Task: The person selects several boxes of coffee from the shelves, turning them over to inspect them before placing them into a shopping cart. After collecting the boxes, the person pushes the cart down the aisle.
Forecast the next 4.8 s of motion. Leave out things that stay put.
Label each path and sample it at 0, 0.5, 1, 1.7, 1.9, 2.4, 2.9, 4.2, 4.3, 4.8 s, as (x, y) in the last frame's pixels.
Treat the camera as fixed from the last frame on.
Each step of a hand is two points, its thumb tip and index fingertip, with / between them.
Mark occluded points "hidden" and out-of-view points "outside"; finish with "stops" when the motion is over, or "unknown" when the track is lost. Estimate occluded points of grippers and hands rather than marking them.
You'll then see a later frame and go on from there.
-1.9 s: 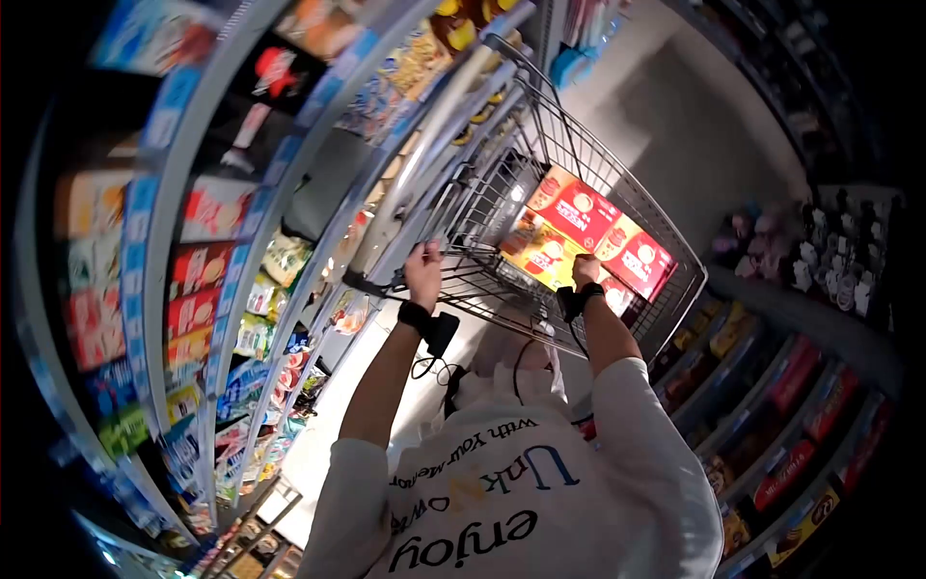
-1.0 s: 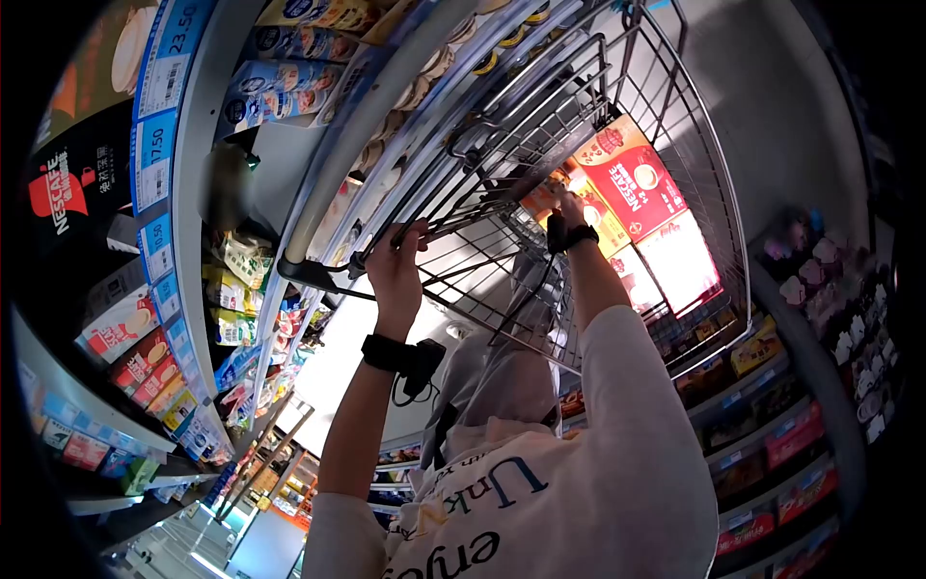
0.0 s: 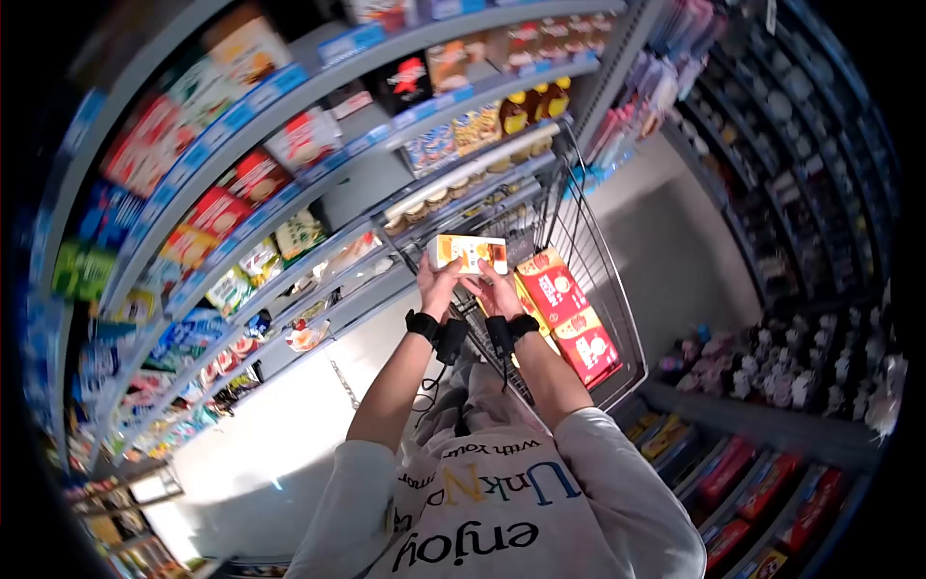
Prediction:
small orange and white Nescafe box: (470, 255) (367, 301) (308, 314) (305, 319) (313, 267) (298, 62) (303, 10) (309, 15) stops
left hand: (458, 255)/(439, 242) (335, 274)/(342, 266) (277, 328)/(295, 309) (286, 342)/(299, 318) (296, 309)/(286, 274) (278, 96)/(238, 50) (296, 52)/(275, 18) (509, 288)/(513, 286) (514, 296)/(517, 294) (520, 311)/(520, 313)
right hand: (482, 259)/(483, 248) (390, 294)/(378, 296) (321, 310)/(315, 296) (320, 312)/(322, 284) (311, 281)/(314, 242) (308, 64)/(297, 15) (312, 22)/outside (566, 330)/(561, 329) (566, 340)/(562, 338) (546, 375)/(539, 374)

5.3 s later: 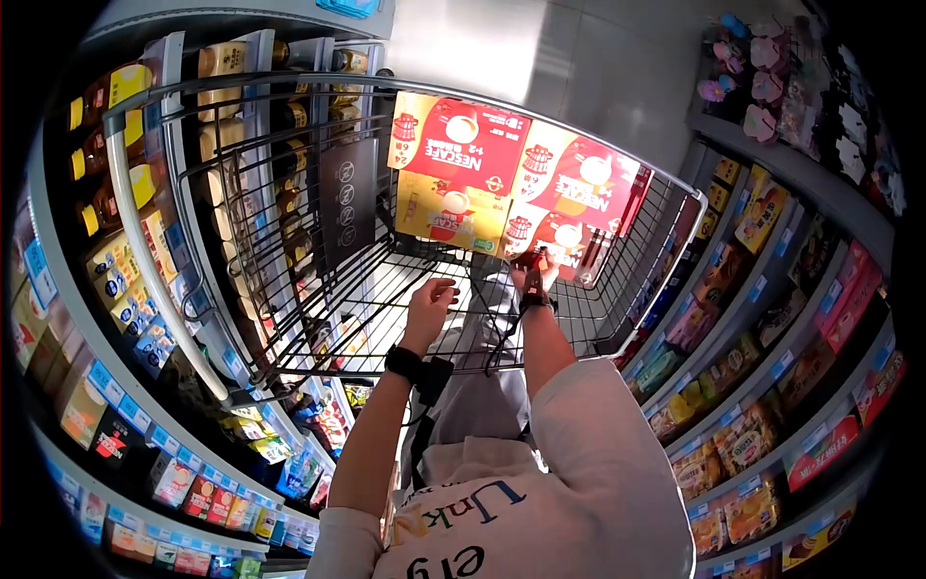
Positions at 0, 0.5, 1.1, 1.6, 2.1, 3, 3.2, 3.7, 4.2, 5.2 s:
brown Nescafe coffee box: (551, 239) (563, 251) (427, 334) (314, 572) (317, 567) outside outside hidden hidden hidden
left hand: (449, 287)/(454, 281) (424, 310)/(428, 301) (342, 448)/(330, 434) (302, 532)/(297, 520) (315, 548)/(306, 532) outside outside outside (132, 566)/(130, 564) (169, 578)/(155, 569)
right hand: (549, 248)/(540, 245) (546, 245)/(539, 243) (452, 304)/(457, 296) (312, 572)/(298, 556) (300, 554)/(288, 541) outside unknown

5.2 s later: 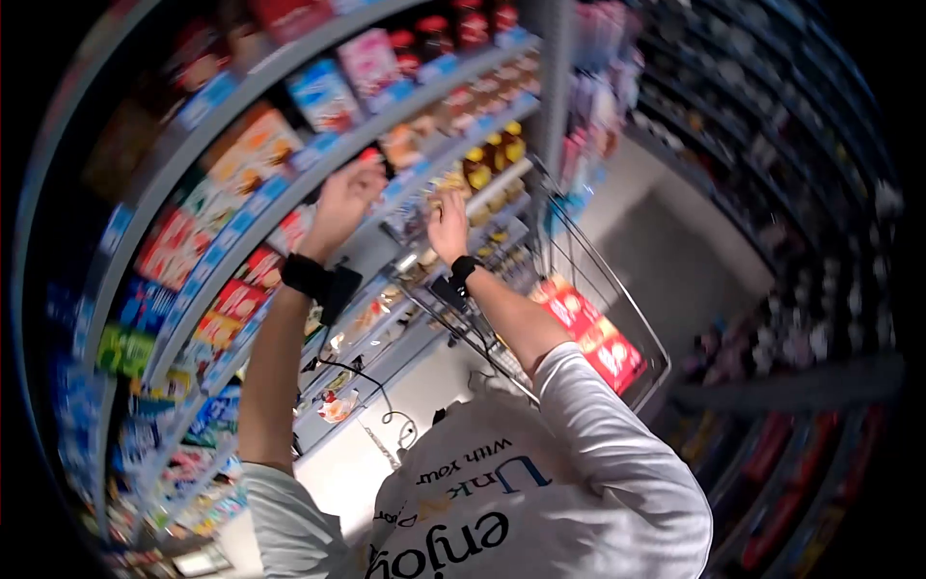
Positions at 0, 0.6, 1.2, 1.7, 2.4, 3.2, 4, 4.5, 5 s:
red Nescafe coffee box: (613, 356) (613, 356) (609, 352) (621, 343) (444, 344) (324, 466) (285, 419) (155, 121) outside
left hand: (379, 181)/(384, 168) (524, 329)/(526, 327) (517, 339)/(515, 341) (518, 333)/(521, 332) (402, 362)/(417, 357) (290, 477)/(298, 454) (258, 434)/(261, 425) (143, 206)/(114, 196) (265, 20)/(224, 21)
right hand: (439, 207)/(435, 194) (580, 374)/(579, 370) (601, 354)/(593, 350) (614, 338)/(608, 336) (483, 348)/(481, 341) (349, 429)/(341, 415) (311, 364)/(309, 348) (226, 23)/outside outside

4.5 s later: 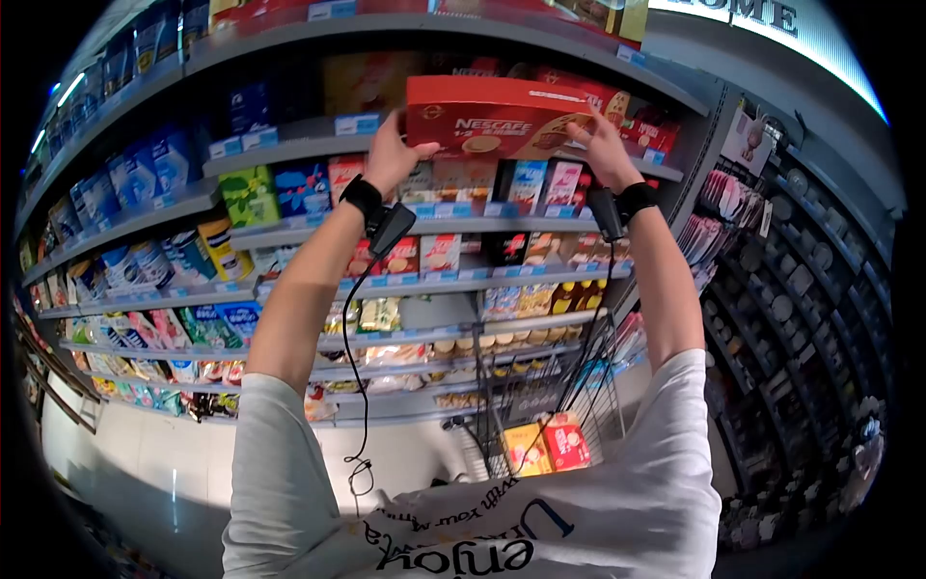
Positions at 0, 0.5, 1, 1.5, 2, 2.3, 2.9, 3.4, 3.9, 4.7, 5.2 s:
red Nescafe coffee box: (501, 119) (584, 99) (584, 105) stops
red Nescafe coffee box: (564, 441) (564, 441) (564, 441) (564, 441) (564, 441) (564, 441) (569, 433) (560, 434) (527, 391) (419, 408) (371, 376)
left hand: (435, 142)/(414, 113) (540, 112)/(516, 86) (551, 116)/(532, 107) (563, 113)/(552, 93) (538, 380)/(542, 377) (528, 415)/(530, 415) (518, 395)/(517, 395) (516, 398)/(518, 398) (520, 408)/(514, 406) (364, 401)/(370, 398) (300, 391)/(324, 387)
right hand: (570, 120)/(572, 101) (631, 105)/(628, 95) (613, 121)/(630, 105) (625, 144)/(638, 134) (565, 427)/(571, 424) (549, 483)/(549, 482) (569, 450)/(570, 457) (556, 439)/(548, 445) (519, 415)/(507, 414) (475, 385)/(457, 391) (429, 372)/(412, 371)

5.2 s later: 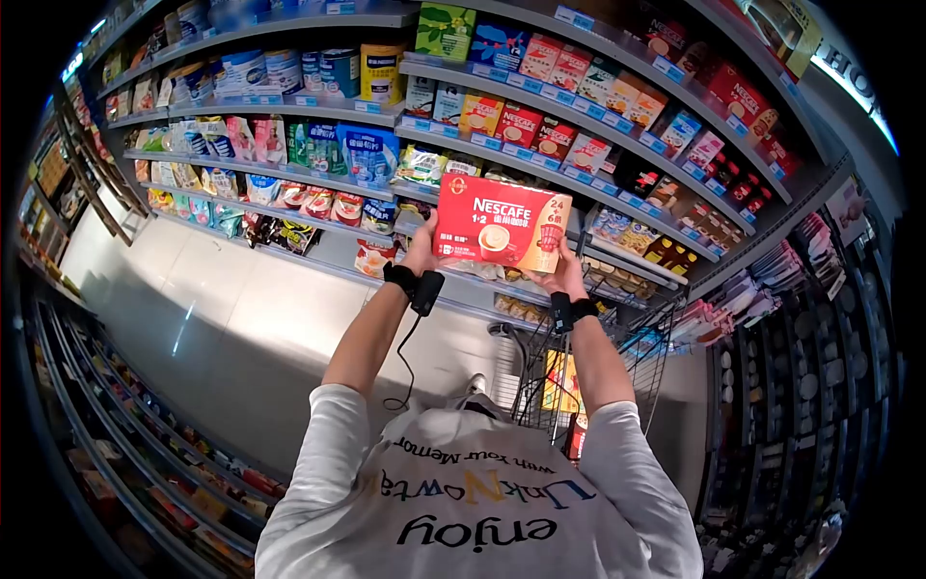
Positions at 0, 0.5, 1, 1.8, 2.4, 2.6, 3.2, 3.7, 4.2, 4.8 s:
red Nescafe coffee box: (501, 224) (513, 210) (539, 207) (752, 100) (747, 105) (750, 107) stops
brown Nescafe coffee box: (577, 439) (577, 439) (577, 439) (577, 439) (577, 439) (577, 439) (577, 439) (577, 439) (580, 441) (596, 441)
left hand: (434, 206)/(454, 215) (445, 186)/(462, 194) (494, 190)/(488, 191) (721, 85)/(720, 59) (728, 95)/(711, 91) (722, 94)/(710, 85) (626, 315)/(629, 310) (608, 336)/(607, 338) (590, 341)/(587, 343) (594, 336)/(592, 338)
right hand: (568, 234)/(548, 230) (581, 224)/(560, 219) (585, 227)/(581, 219) (770, 131)/(772, 122) (764, 136)/(770, 133) (765, 141)/(775, 139) (638, 347)/(634, 344) (582, 439)/(573, 435) (584, 443)/(578, 438) (602, 439)/(598, 435)

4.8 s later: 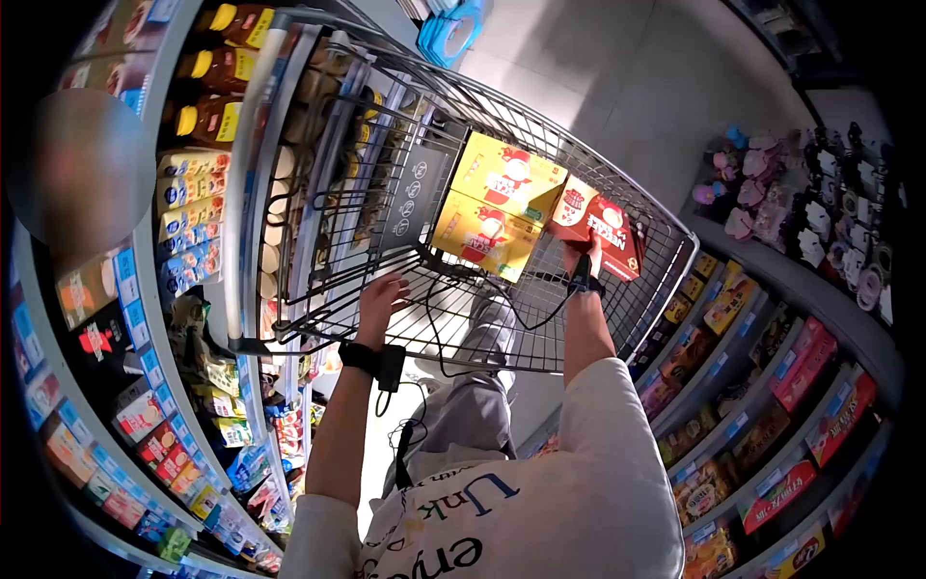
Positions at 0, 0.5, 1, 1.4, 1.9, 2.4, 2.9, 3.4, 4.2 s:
brown Nescafe coffee box: (595, 229) (506, 250) (290, 492) (291, 502) (285, 525) (281, 528) (259, 525) outside hidden
left hand: (396, 280)/(400, 272) (337, 357)/(339, 342) (272, 478)/(284, 451) (280, 508)/(276, 491) (293, 537)/(280, 518) (296, 545)/(281, 528) (276, 543)/(261, 529) (188, 578)/(167, 572) unknown
right hand: (597, 229)/(588, 220) (511, 277)/(506, 265) (288, 517)/(285, 498) (281, 529)/(282, 510) (260, 546)/(265, 538) (252, 545)/(241, 522) (251, 536)/(225, 518) unknown

